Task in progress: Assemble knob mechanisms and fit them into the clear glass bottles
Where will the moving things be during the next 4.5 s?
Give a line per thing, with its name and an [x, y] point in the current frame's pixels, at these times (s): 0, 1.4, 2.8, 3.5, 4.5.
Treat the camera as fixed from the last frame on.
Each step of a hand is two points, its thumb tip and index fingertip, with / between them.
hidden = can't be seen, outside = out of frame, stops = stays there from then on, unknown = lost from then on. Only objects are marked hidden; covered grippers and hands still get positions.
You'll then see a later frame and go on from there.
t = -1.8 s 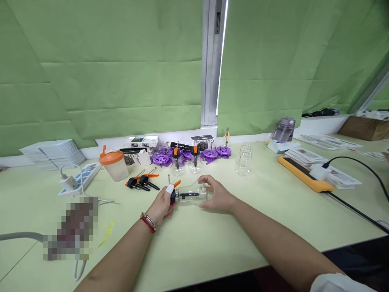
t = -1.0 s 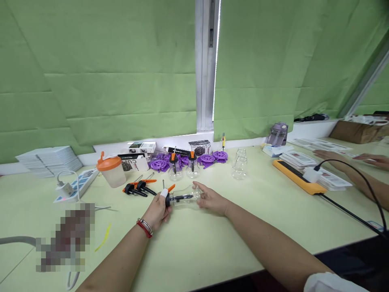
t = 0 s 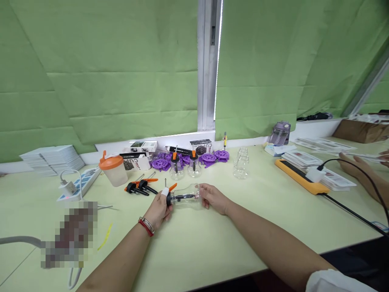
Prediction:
right hand: [199, 189]/[195, 190] [199, 199]/[194, 187] [199, 187]/[194, 188] stops

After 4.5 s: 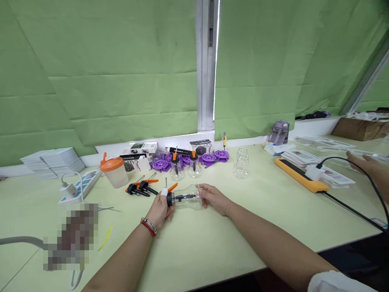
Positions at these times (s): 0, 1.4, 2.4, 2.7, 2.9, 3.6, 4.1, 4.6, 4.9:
clear glass bottle: [188, 196] [188, 195] [189, 196] [190, 195] [190, 194] [192, 190] [188, 180] [186, 177] [186, 177]
black and orange knob mechanism: [170, 198] [170, 197] [171, 197] [173, 197] [173, 197] [178, 183] [186, 166] [185, 163] [185, 163]
black and orange knob mechanism: [144, 186] [144, 186] [144, 186] [144, 186] [144, 186] [144, 186] [144, 185] [148, 189] [151, 192]
left hand: [169, 188]/[171, 198] [168, 187]/[171, 197] [170, 188]/[171, 198] [170, 188]/[172, 197] [171, 188]/[172, 198] [171, 189]/[170, 185] [143, 188]/[141, 179] [149, 190]/[151, 184] [151, 188]/[150, 184]
right hand: [199, 190]/[195, 190] [198, 191]/[196, 186] [197, 194]/[194, 186] [198, 186]/[199, 195] [198, 186]/[199, 194] [190, 201]/[192, 179] [185, 186]/[190, 174] [185, 182]/[191, 173] [197, 182]/[198, 173]

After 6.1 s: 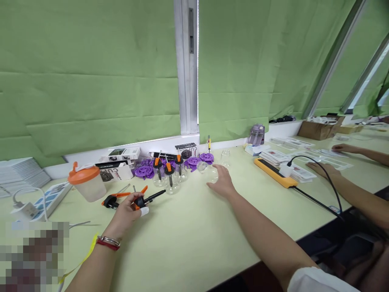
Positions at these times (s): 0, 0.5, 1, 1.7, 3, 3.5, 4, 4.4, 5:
clear glass bottle: [208, 172] [189, 195] [182, 201] [180, 204] [178, 204] [179, 209] [178, 208] [177, 210] [178, 212]
black and orange knob mechanism: [140, 202] [148, 205] [154, 207] [158, 207] [156, 208] [157, 210] stops
left hand: [149, 208]/[144, 196] [158, 212]/[153, 199] [165, 215]/[160, 202] [168, 215]/[166, 201] [157, 199]/[159, 209] [158, 198]/[159, 210] unknown
right hand: [209, 182]/[213, 166] [204, 197]/[192, 182] [196, 209]/[184, 189] [192, 213]/[181, 193] [185, 218]/[186, 187] [184, 201]/[184, 196] [183, 225]/[182, 192] [183, 227]/[179, 199] [183, 230]/[181, 199]

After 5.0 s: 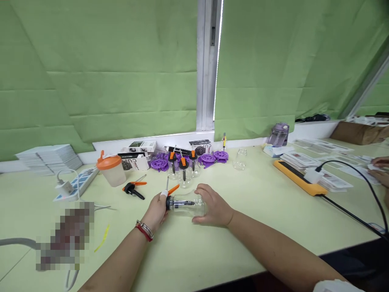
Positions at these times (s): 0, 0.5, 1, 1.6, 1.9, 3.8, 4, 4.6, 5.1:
right hand: [194, 222]/[193, 193] [197, 191]/[195, 187] [197, 192]/[193, 186] [198, 190]/[196, 191] [199, 199]/[196, 187] [199, 203]/[195, 183] [198, 195]/[194, 190] [198, 195]/[193, 192] [198, 192]/[193, 194]

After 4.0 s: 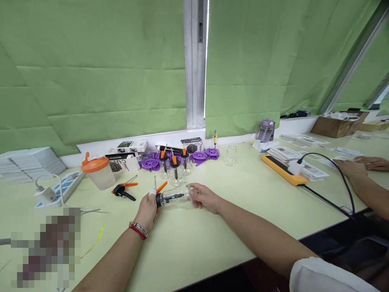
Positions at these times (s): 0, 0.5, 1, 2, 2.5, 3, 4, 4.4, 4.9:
clear glass bottle: [179, 196] [179, 196] [179, 196] [178, 196] [184, 197] [203, 172] [196, 168] stops
black and orange knob mechanism: [159, 200] [159, 200] [159, 200] [159, 200] [170, 198] [202, 159] [196, 155] stops
black and orange knob mechanism: [119, 191] [119, 191] [119, 191] [119, 191] [119, 191] [121, 190] [132, 193] [137, 194] [138, 196]
right hand: [189, 192]/[186, 188] [189, 192]/[185, 190] [189, 190]/[186, 192] [187, 195]/[185, 186] [186, 210]/[181, 184] [200, 178]/[206, 166] [199, 173]/[209, 156] [221, 162]/[238, 154] [223, 161]/[235, 156]

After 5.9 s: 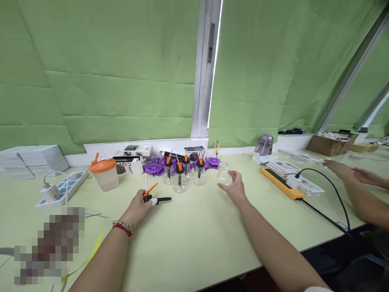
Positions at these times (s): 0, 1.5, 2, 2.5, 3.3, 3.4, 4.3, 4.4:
clear glass bottle: [224, 174] [195, 202] [196, 202] [196, 200] stops
black and orange knob mechanism: [148, 199] [173, 205] [175, 207] [173, 203] stops
left hand: [157, 198]/[150, 196] [173, 197]/[173, 204] [176, 201]/[175, 204] [174, 196]/[173, 209] [174, 197]/[171, 207] [174, 197]/[172, 207] [173, 196]/[173, 204] [173, 195]/[173, 204]
right hand: [219, 183]/[231, 172] [197, 222]/[192, 191] [198, 221]/[193, 191] [197, 219]/[195, 189] [200, 215]/[197, 189] [201, 213]/[197, 187] [201, 210]/[196, 189] [201, 205]/[197, 189]

